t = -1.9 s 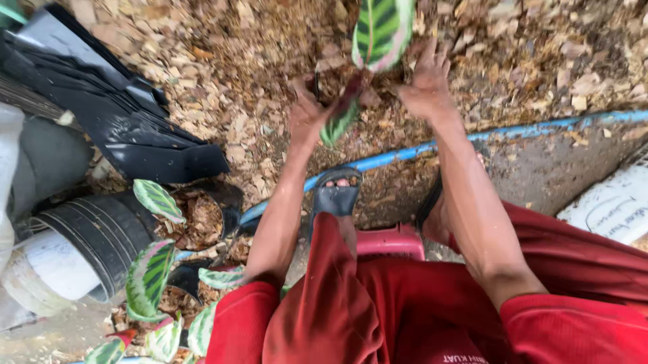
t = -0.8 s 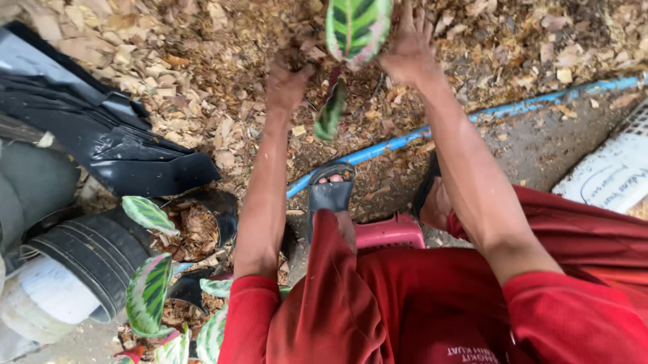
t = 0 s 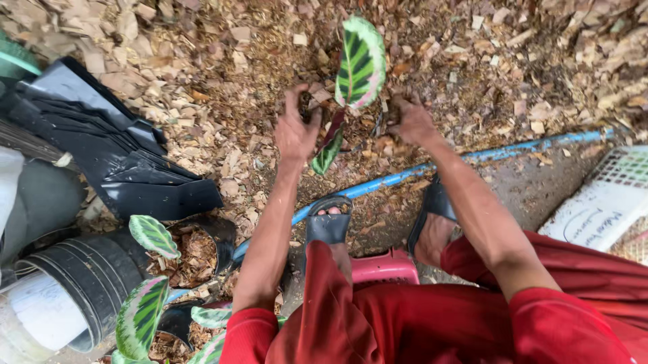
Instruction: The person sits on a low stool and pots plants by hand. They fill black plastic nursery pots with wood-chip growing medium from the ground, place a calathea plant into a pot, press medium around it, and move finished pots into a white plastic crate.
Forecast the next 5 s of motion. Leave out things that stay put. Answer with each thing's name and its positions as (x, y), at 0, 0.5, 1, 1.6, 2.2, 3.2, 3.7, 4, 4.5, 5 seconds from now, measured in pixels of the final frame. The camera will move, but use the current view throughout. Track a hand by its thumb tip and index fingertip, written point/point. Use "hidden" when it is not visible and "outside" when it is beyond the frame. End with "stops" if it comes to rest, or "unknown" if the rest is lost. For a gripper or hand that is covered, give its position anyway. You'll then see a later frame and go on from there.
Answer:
calathea in black polybag pot: (349, 109) (349, 109) (349, 109) (349, 109) (349, 109) (340, 126) (339, 124) (340, 135) (338, 137) (349, 133)
left hand: (313, 111)/(303, 86) (327, 120)/(330, 110) (340, 73)/(313, 54) (334, 94)/(299, 80) (319, 126)/(300, 107) (333, 117)/(304, 113) (322, 123)/(296, 105) (317, 158)/(311, 121) (340, 155)/(357, 145) (341, 154)/(341, 127)
right hand: (386, 129)/(392, 96) (388, 98)/(373, 79) (378, 94)/(376, 54) (379, 117)/(406, 76) (387, 146)/(392, 135) (369, 135)/(365, 123) (368, 96)/(366, 69) (359, 144)/(367, 123) (358, 161)/(371, 136) (377, 147)/(379, 137)

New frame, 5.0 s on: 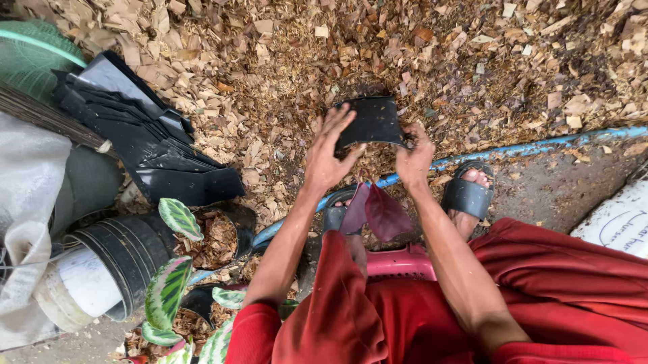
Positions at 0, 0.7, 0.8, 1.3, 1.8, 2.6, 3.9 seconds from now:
calathea in black polybag pot: (370, 126) (365, 129) (364, 127) (362, 104) (366, 111) (362, 105) (362, 105)
left hand: (361, 147)/(362, 121) (368, 150)/(375, 135) (368, 146)/(375, 132) (331, 132)/(335, 134) (350, 126)/(333, 137) (335, 116)/(309, 107) (333, 108)/(315, 85)
right hand: (399, 141)/(401, 131) (378, 136)/(383, 112) (375, 132)/(380, 108) (396, 130)/(405, 116) (398, 121)/(429, 78) (397, 107)/(386, 86) (376, 72)/(370, 59)

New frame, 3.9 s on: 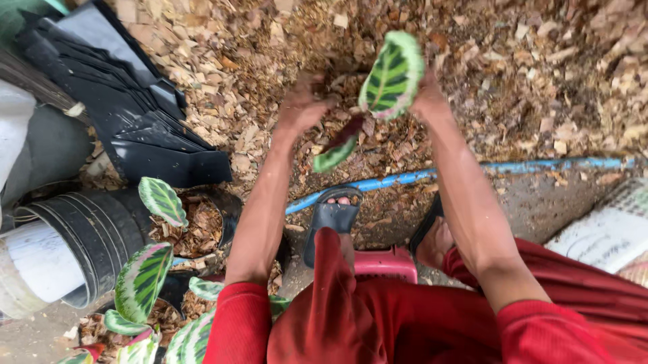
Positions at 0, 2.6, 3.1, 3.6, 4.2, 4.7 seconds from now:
calathea in black polybag pot: (359, 101) (299, 339) outside hidden hidden hidden
empty black polybag: hidden hidden hidden hidden (341, 34) (350, 24)
left hand: (333, 103)/(316, 77) (313, 341)/(320, 338) (263, 244)/(254, 233) (210, 140)/(197, 134) outside outside

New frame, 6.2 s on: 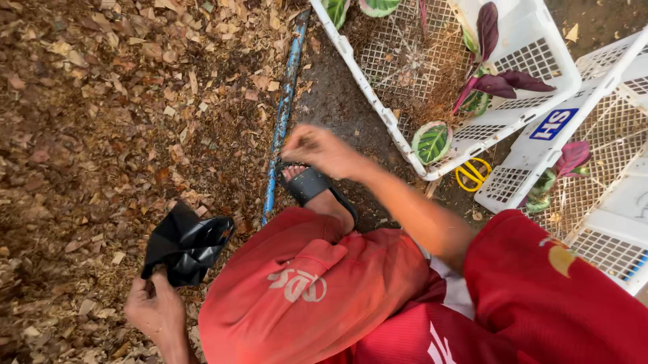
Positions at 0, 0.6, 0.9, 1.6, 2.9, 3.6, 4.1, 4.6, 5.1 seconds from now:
empty black polybag: (187, 246) (99, 216) (146, 147) (205, 167) (176, 167) (176, 166) (170, 171) (171, 134) (171, 155)
calathea cutting with purple stem: (451, 116) (453, 120) (465, 103) (522, 72) (549, 191) (555, 200) stops
calathea seedling with magenta leaves: (565, 170) (565, 170) (565, 170) (565, 170) (565, 170) (573, 176) (611, 182) (580, 170) (586, 172)
left hand: (157, 270)/(162, 271) (71, 246)/(70, 237) (108, 171)/(108, 163) (170, 168)/(169, 157) (142, 162)/(140, 165) (142, 164)/(141, 167) (136, 169)/(133, 170) (123, 144)/(124, 147) (130, 160)/(127, 159)
right hand: (289, 158)/(293, 156) (454, 100)/(462, 98) (465, 99)/(468, 96) (530, 73)/(534, 66) (570, 163)/(572, 194) (531, 176)/(547, 177) (589, 173)/(577, 173) (544, 167)/(551, 162) (572, 164)/(566, 163)

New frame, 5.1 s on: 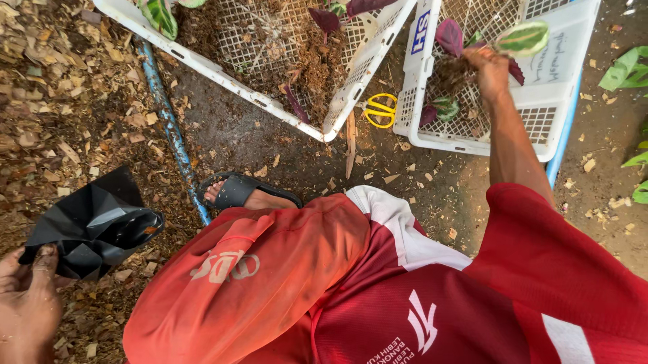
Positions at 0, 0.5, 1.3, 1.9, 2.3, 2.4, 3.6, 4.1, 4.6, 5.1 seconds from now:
empty black polybag: (93, 227) (95, 228) (109, 232) (129, 220) (129, 212) (132, 205) (140, 213) (142, 195) (127, 196) (130, 202)
small calathea seedling with round leaf: (304, 93) (304, 93) (304, 93) (307, 80) (344, 60) (338, 50) outside (328, 17) (515, 80) (466, 82)
calathea seedling with large root ball: (182, 18) (182, 18) (182, 18) (182, 18) (182, 18) (182, 18) (192, 1) outside (533, 61) (468, 76)
left hand: (49, 254)/(48, 254) (51, 259)/(51, 261) (71, 255)/(73, 253) (85, 242)/(85, 233) (90, 226)/(93, 219) (95, 218)/(98, 210) (107, 225)/(107, 217) (108, 206)/(108, 199) (94, 207)/(98, 205) (94, 214)/(96, 206)
right hand: (469, 52)/(465, 53) (502, 17)/(490, 26) (460, 65)/(470, 51) (318, 61)/(315, 61) (347, 27)/(341, 30) (345, 27)/(336, 29) outside outside (556, 51)/(561, 58) (465, 77)/(483, 70)

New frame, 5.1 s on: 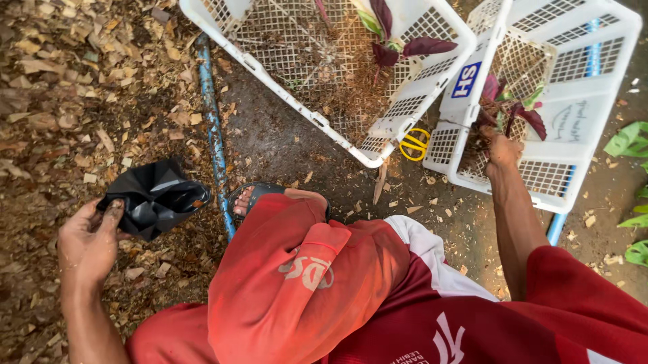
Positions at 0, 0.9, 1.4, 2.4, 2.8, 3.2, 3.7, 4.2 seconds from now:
empty black polybag: (154, 199) (156, 202) (159, 200) (129, 256) (175, 292) (222, 315) (184, 251) (209, 261)
white crate with blue SH label: (537, 101) (537, 101) (537, 101) (537, 101) (537, 101) (499, 95) (530, 114) (523, 22)
calathea seedling with magenta leaves: (509, 104) (509, 104) (509, 104) (509, 104) (509, 104) (509, 104) (509, 104) (509, 32)
small calathea seedling with round leaf: (491, 131) (487, 138) (487, 138) (487, 138) (487, 138) (487, 138) (487, 138) (510, 66)
calathea seedling with large root ball: (493, 126) (487, 131) (487, 131) (487, 131) (487, 131) (487, 131) (487, 131) (507, 59)
small two-leaf calathea seedling: (387, 54) (390, 64) (526, 117) (510, 138) (510, 138) (510, 138) (510, 138) (533, 62)
calathea seedling with long purple leaves: (397, 40) (397, 40) (397, 40) (329, 16) (303, 19) stops
left hand: (117, 206)/(119, 198) (119, 208)/(114, 200) (124, 214)/(125, 202) (83, 270)/(93, 256) (134, 315)/(136, 307) (193, 347)/(192, 328) (160, 284)/(161, 266) (186, 284)/(188, 269)
right hand: (485, 126)/(501, 122) (382, 84)/(383, 77) (502, 112)/(517, 110) (327, 35)/(337, 23) (258, 90)/(259, 68) (410, 116)/(435, 96) (441, 181)/(414, 188) (501, 92)/(494, 91)

